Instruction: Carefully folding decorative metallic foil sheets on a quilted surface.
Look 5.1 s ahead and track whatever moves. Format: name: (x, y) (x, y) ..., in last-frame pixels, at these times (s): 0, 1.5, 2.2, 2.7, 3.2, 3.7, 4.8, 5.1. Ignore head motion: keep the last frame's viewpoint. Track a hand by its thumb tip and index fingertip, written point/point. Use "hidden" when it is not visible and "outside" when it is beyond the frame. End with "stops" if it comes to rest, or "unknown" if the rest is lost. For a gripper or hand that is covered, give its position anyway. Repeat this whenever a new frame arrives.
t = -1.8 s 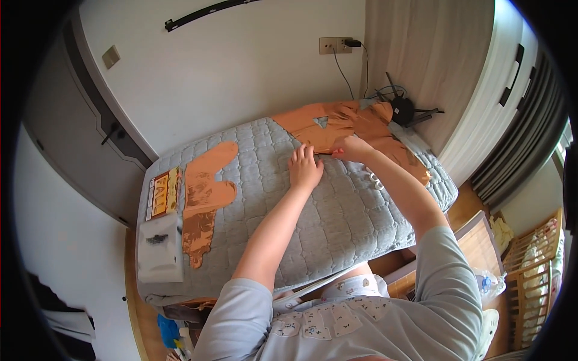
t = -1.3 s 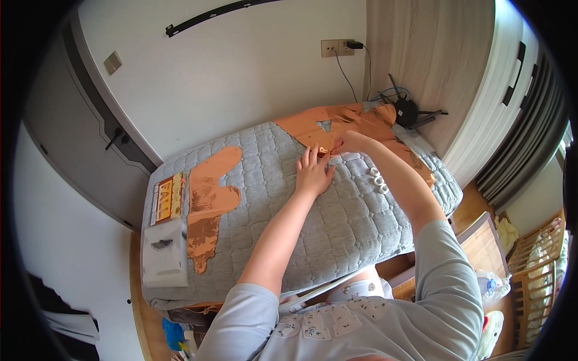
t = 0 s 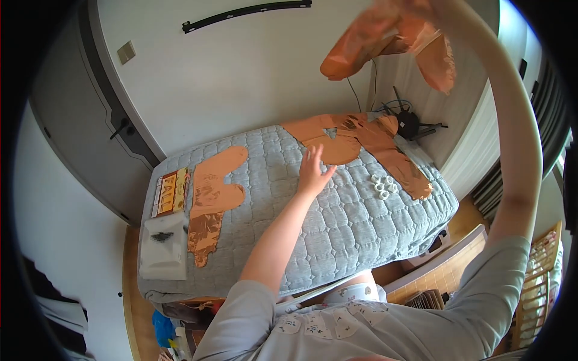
copper foil letter A balloon: (384, 38) (289, 226) (265, 222) stops
copper foil letter F balloon: (211, 195) (211, 195) (211, 195) (211, 195) (211, 202) (213, 200) (287, 183) (284, 221)
left hand: (335, 170)/(323, 146) (245, 236)/(234, 217) (210, 275)/(194, 265) (212, 277)/(189, 263) (207, 262)/(192, 252) (200, 256)/(196, 258) (233, 267)/(224, 257) (252, 273)/(248, 263)
right hand: (410, 6)/(414, 4) (307, 215)/(308, 204) (237, 245)/(237, 233) (202, 260)/(205, 256) (199, 252)/(206, 250) (195, 228)/(198, 231) (333, 212)/(332, 205) (320, 276)/(319, 268)

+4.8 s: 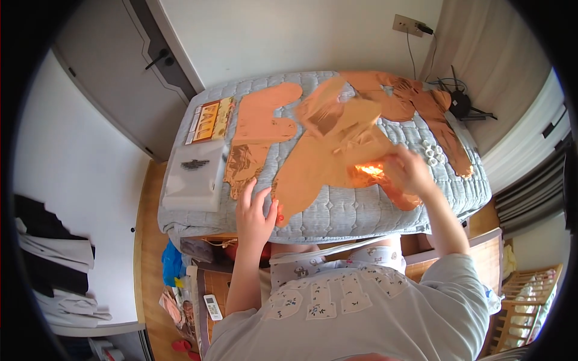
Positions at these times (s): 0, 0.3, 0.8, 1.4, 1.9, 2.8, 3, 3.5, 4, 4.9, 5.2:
copper foil letter F balloon: (345, 125) (339, 160) (340, 167) (349, 153) (357, 138) stops
left hand: (275, 201)/(267, 189) (293, 211)/(291, 199) (293, 210)/(290, 196) (289, 212)/(276, 180) (271, 204)/(265, 183) (449, 162)/(449, 157) (448, 158)/(448, 154) (446, 153)/(442, 149) (451, 157)/(452, 152) (445, 158)/(444, 157) (444, 161)/(443, 158)
right hand: (390, 162)/(390, 156) (366, 225)/(365, 217) (332, 168)/(337, 142) (348, 156)/(359, 131) (367, 158)/(372, 132) (455, 163)/(455, 162) (454, 162)/(454, 162) (453, 167)/(455, 162) (451, 165)/(451, 162) stops

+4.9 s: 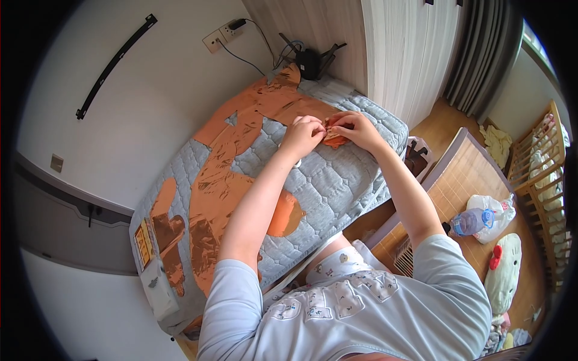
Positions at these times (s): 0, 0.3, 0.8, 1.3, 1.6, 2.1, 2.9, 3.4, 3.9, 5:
copper foil letter L balloon: (299, 106) (298, 106) (298, 106) (297, 104) (299, 104) (298, 105) (290, 104) (302, 88) (260, 19) (357, 44)
left hand: (323, 134)/(322, 132) (324, 137)/(323, 134) (324, 138)/(323, 133) (331, 137)/(322, 130) (327, 134)/(325, 130) (326, 126)/(325, 123) (329, 125)/(323, 124) (325, 136)/(316, 134) (328, 136)/(319, 129) (282, 66)/(297, 66)
right hand: (336, 129)/(334, 125) (335, 129)/(334, 126) (337, 130)/(336, 128) (335, 127)/(335, 125) (335, 129)/(334, 125) (336, 129)/(334, 124) (333, 120)/(333, 116) (311, 64)/(314, 60) outside unknown

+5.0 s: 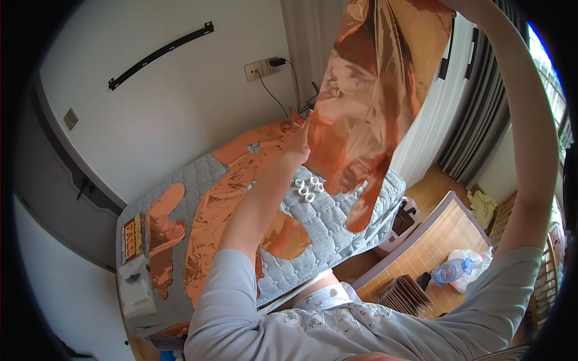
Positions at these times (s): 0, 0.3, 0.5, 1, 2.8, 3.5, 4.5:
copper foil letter L balloon: (370, 104) (373, 145) (367, 156) (356, 144) (275, 139) (263, 248) (192, 315)
left hand: (299, 110)/(310, 112) (276, 147)/(318, 149) (310, 211)/(332, 172) (295, 185)/(291, 173) (210, 207)/(210, 202) (186, 200)/(188, 198) (100, 299)/(103, 295)
right hand: outside outside (376, 3)/(368, 2) (410, 38)/(394, 36) outside (503, 277)/(485, 277) (245, 270)/(234, 253)

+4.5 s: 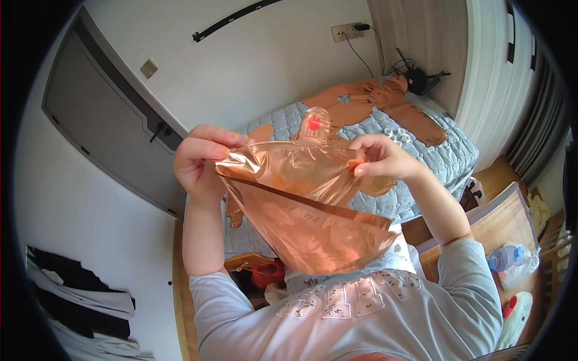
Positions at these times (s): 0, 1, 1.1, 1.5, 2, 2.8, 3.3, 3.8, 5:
copper foil letter L balloon: (303, 199) (315, 189) (318, 190) (350, 180) (354, 179) (355, 179) (357, 184) (396, 218) (400, 228)
left hand: (217, 155)/(220, 155) (257, 197)/(254, 195) (262, 197)/(261, 194) (306, 207)/(307, 195) (313, 197)/(306, 187) (315, 197)/(310, 191) (316, 198)/(311, 194) (324, 212)/(323, 202) (340, 220)/(333, 200)
right hand: (356, 176)/(348, 161) (397, 132)/(398, 128) (397, 129)/(398, 126) (391, 107)/(386, 104) (423, 119)/(416, 115) (423, 119)/(418, 113) (421, 124)/(416, 118) (462, 164)/(460, 159) (474, 190)/(473, 187)

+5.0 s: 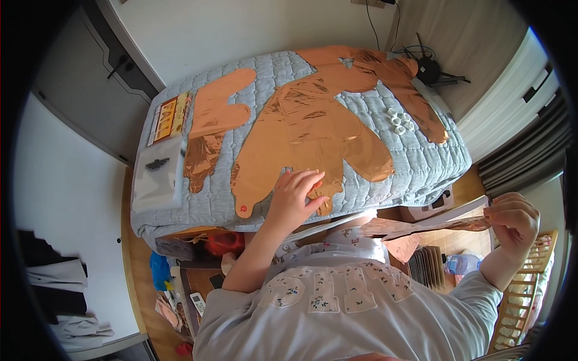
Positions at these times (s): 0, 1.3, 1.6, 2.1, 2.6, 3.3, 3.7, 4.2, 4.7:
copper foil letter L balloon: (406, 232) (429, 204) (426, 202) (423, 202) (417, 209) (404, 243) (387, 236) (308, 114) (307, 115)
left hand: (324, 199)/(321, 175) (363, 237)/(365, 199) (358, 209)/(355, 198) (352, 206)/(351, 198) (351, 211)/(349, 204) (322, 236)/(320, 235) (282, 235)/(274, 235) (270, 83)/(269, 85) (278, 92)/(274, 94)
right hand: (490, 218)/(494, 218) (524, 169)/(525, 160) (527, 170)/(529, 160) unknown

